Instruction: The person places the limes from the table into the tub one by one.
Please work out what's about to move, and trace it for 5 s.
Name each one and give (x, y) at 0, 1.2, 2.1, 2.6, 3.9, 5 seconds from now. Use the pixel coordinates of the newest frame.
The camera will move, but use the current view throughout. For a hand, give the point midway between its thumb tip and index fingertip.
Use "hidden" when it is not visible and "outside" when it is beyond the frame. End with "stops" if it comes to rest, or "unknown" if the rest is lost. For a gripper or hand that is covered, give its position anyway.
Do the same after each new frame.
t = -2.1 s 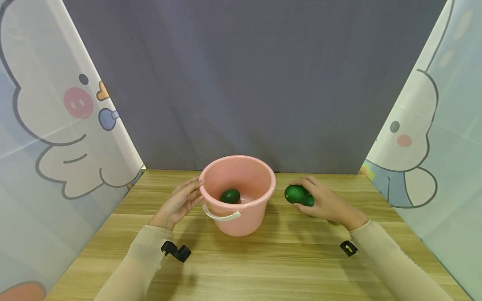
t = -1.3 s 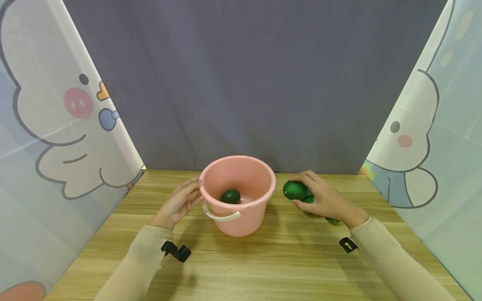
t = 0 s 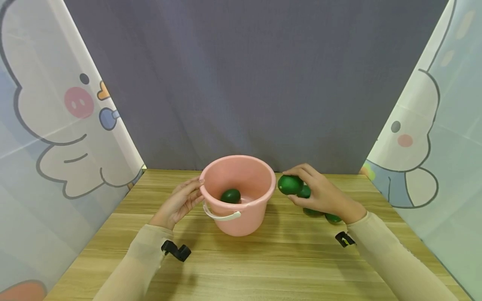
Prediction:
green lime: (290, 185) (283, 179) (277, 177) (272, 175) (264, 175) (261, 177)
right hand: (288, 188) (280, 182) (273, 180) (268, 179) (260, 179) (257, 181)

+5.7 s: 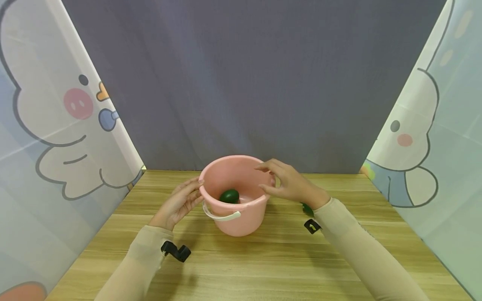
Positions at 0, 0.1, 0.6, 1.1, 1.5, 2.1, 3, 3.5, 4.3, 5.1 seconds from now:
right hand: (258, 180) (258, 180) (262, 180) (265, 181) (269, 184) (285, 188) (302, 192) (310, 197) (318, 202) (323, 206)

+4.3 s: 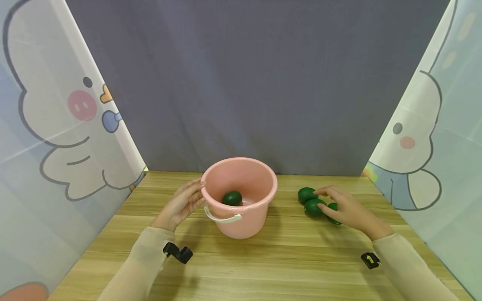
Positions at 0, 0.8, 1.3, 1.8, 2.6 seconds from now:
right hand: (319, 204) (325, 208) (330, 210) stops

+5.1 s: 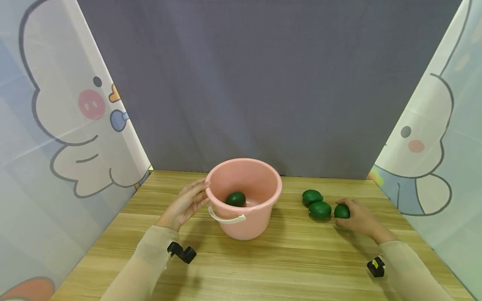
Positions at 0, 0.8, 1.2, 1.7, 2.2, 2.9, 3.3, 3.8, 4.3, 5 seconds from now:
green lime: (342, 212) (339, 208) (338, 206) (336, 202) (331, 199) (325, 195) (321, 192) (316, 189) (312, 187) (305, 183)
right hand: (339, 216) (335, 209) (334, 207) (332, 203) (327, 199) (321, 195) (317, 192) (311, 189) (307, 187) (301, 183)

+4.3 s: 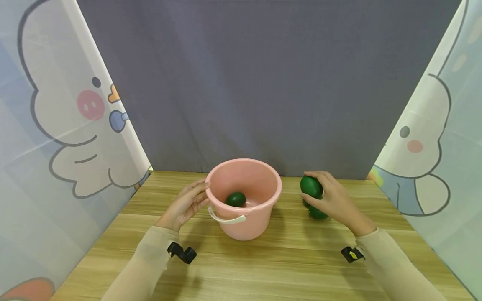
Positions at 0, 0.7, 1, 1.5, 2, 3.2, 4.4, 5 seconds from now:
green lime: (311, 187) (304, 183) (300, 182) (295, 179) (290, 176) (280, 174) (273, 174) (269, 176)
right hand: (306, 187) (300, 184) (295, 182) (289, 180) (282, 178) (272, 176) (264, 176) (260, 178)

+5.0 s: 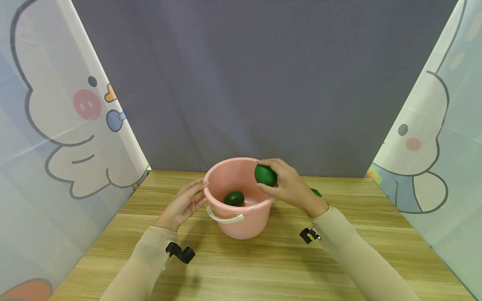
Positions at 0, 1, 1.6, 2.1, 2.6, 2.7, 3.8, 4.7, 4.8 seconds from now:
green lime: (266, 176) (263, 179) (259, 180) (246, 205) stops
right hand: (258, 177) (253, 180) (250, 182) (251, 181) (252, 184) (252, 185) (259, 185) (267, 186) (269, 186)

